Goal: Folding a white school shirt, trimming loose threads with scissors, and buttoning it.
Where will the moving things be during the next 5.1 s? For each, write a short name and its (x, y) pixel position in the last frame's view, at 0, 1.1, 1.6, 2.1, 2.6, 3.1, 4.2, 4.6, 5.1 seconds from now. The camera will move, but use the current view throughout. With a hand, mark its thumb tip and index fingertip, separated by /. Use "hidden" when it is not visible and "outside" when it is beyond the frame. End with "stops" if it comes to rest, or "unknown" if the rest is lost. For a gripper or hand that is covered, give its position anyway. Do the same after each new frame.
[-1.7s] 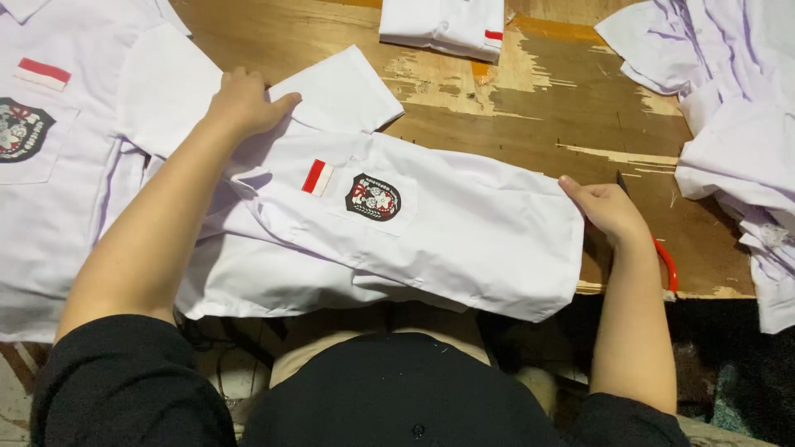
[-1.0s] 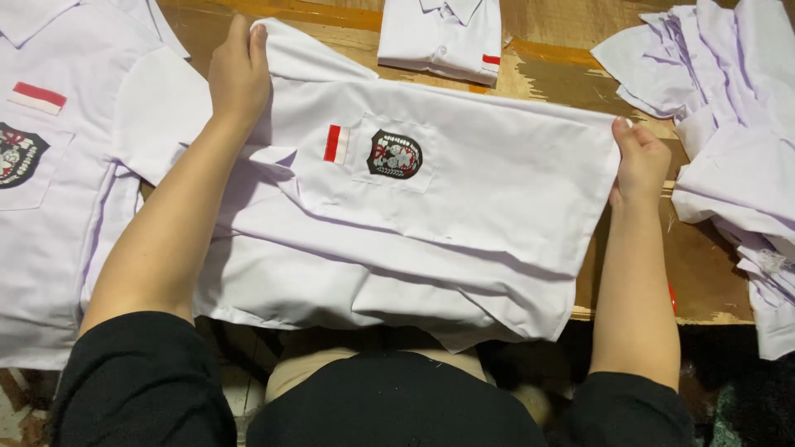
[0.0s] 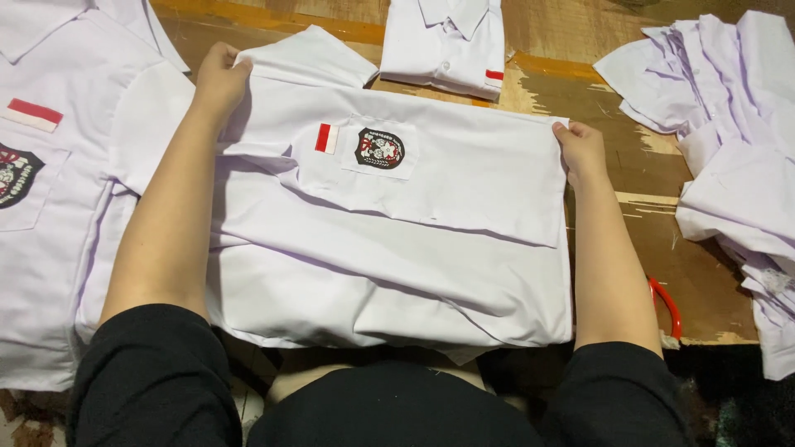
white school shirt with badge: (379, 214) (379, 221) (379, 219) (379, 195) (372, 192) (373, 198) (390, 158) (379, 173) (371, 190)
left hand: (245, 60)/(243, 64) (230, 123)/(219, 110) (254, 85)/(240, 106) (243, 43)/(241, 45) (151, 198)/(157, 197) (222, 271)/(195, 249) (276, 171)/(224, 100) (277, 251)/(236, 230) (199, 366)/(225, 349)
right hand: (555, 124)/(555, 125) (566, 213)/(569, 223) (549, 140)/(559, 149) (545, 111)/(552, 114) (619, 274)/(602, 269) (470, 355)/(484, 360) (587, 220)/(574, 188) (569, 256)/(569, 253) (582, 280)/(576, 282)

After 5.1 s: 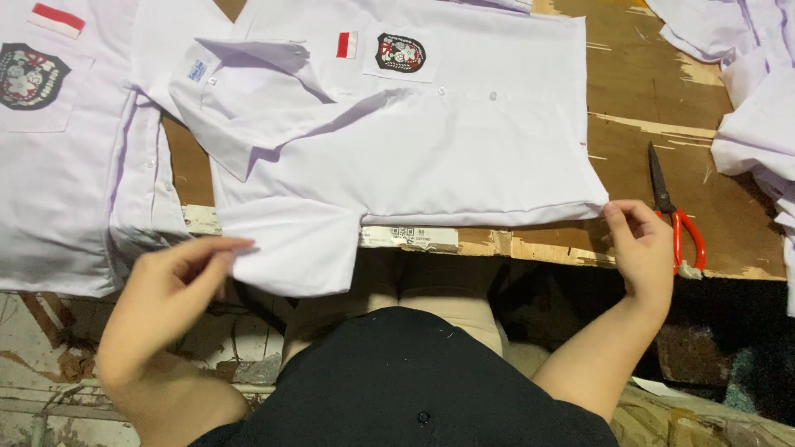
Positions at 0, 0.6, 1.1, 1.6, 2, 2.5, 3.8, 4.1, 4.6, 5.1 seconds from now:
white school shirt with badge: (395, 102) (398, 105) (397, 120) stops
left hand: (229, 259)/(253, 248) (231, 192)/(202, 188) (209, 187)/(199, 195) (213, 199)/(208, 210) (246, 193)/(222, 178) (267, 205)/(237, 172) (311, 112)/(313, 85) (400, 138)/(410, 116) (392, 103)/(396, 98) (343, 103)/(366, 86)
right hand: (610, 206)/(604, 210) (617, 213)/(615, 217) (592, 245)/(595, 255) (583, 262)/(584, 275) (576, 252)/(582, 233) (608, 246)/(607, 249) (558, 157)/(558, 149) (459, 145)/(452, 136) (459, 111)/(463, 106) (665, 97)/(661, 91)

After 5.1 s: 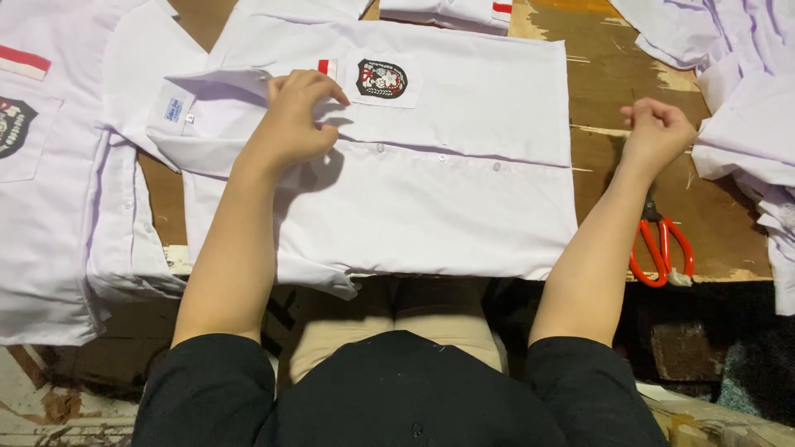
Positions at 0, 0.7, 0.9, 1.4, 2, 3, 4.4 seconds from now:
red-handled scissors: (652, 216) (652, 216) (652, 216) (652, 216) (652, 216) (652, 216) (604, 159)
left hand: (323, 131)/(345, 112) (342, 145)/(343, 142) (374, 151)/(368, 128) (387, 143)/(377, 143) (379, 151)/(379, 143) (381, 145)/(383, 136) (373, 134)/(374, 139)
right hand: (642, 106)/(638, 100) (461, 161)/(464, 141) (454, 156)/(461, 140) (449, 143)/(454, 137) (456, 135)/(458, 135) (458, 133)/(460, 132) (585, 193)/(613, 168)

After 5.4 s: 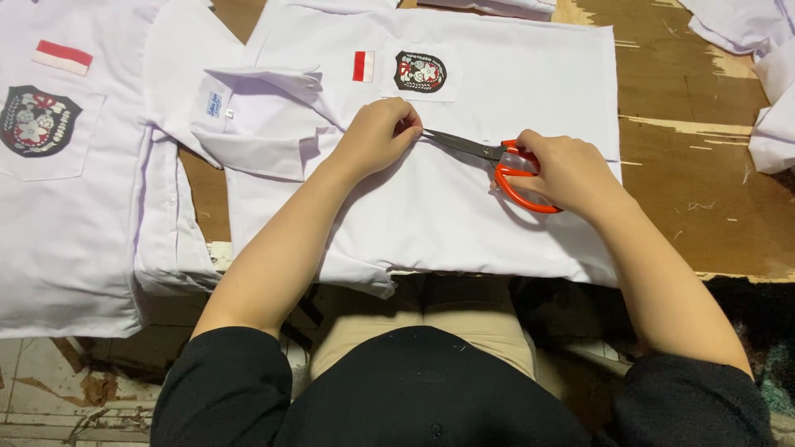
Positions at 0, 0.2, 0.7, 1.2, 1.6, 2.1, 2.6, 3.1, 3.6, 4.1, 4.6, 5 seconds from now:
red-handled scissors: (497, 155) (499, 157) (497, 161) (496, 157) (494, 159) (496, 162) (497, 166) (496, 162) (486, 158) (483, 157) stops
right hand: (503, 186)/(518, 153) (503, 186)/(518, 156) (503, 191)/(518, 161) (505, 188)/(521, 159) (497, 189)/(513, 161) (497, 192)/(513, 166) (500, 193)/(516, 167) (501, 191)/(515, 163) (491, 188)/(506, 161) (482, 188)/(502, 159) stops

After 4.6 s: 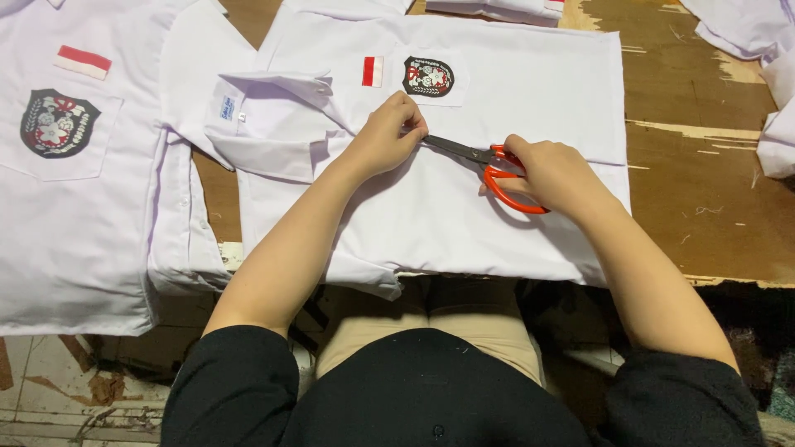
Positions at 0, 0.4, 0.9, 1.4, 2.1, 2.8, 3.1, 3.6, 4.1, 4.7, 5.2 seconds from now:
red-handled scissors: (487, 156) (486, 156) (485, 156) (634, 175) (710, 217) (717, 223) stops
left hand: (424, 132)/(421, 135) (424, 129)/(422, 133) (423, 131)/(423, 135) (413, 100)/(414, 107) (709, 293)/(671, 279) (275, 187)/(229, 171) (245, 181)/(233, 172) (247, 172)/(241, 188) (262, 231)/(235, 274) (254, 228)/(245, 251) (255, 207)/(221, 186)
right hand: (488, 188)/(507, 161) (491, 188)/(507, 159) (488, 187)/(504, 158) (620, 196)/(643, 202) (701, 232)/(728, 234) (615, 168)/(625, 177) (631, 185)/(640, 216) (630, 196)/(637, 214) (626, 266)/(636, 282) (637, 257)/(642, 266) (662, 226)/(663, 222)

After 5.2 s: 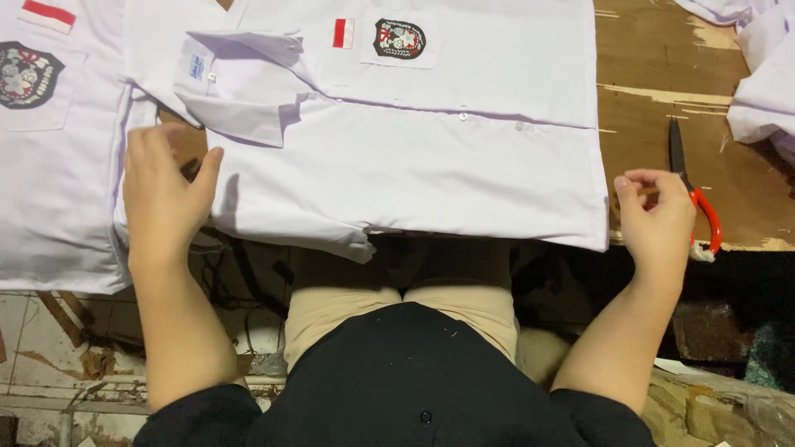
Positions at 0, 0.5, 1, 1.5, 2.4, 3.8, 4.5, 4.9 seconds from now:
left hand: (215, 156)/(180, 134) (258, 97)/(242, 115) (262, 98)/(240, 67) (289, 82)/(304, 66) (286, 89)/(287, 89) (325, 39)/(312, 8) (300, 36)/(289, 11) (237, 20)/(228, 20)
right hand: (624, 183)/(626, 180) (596, 135)/(598, 143) (599, 128)/(614, 119) (519, 117)/(522, 109) (620, 107)/(604, 97) (593, 13)/outside (567, 19)/(590, 5) (431, 38)/outside

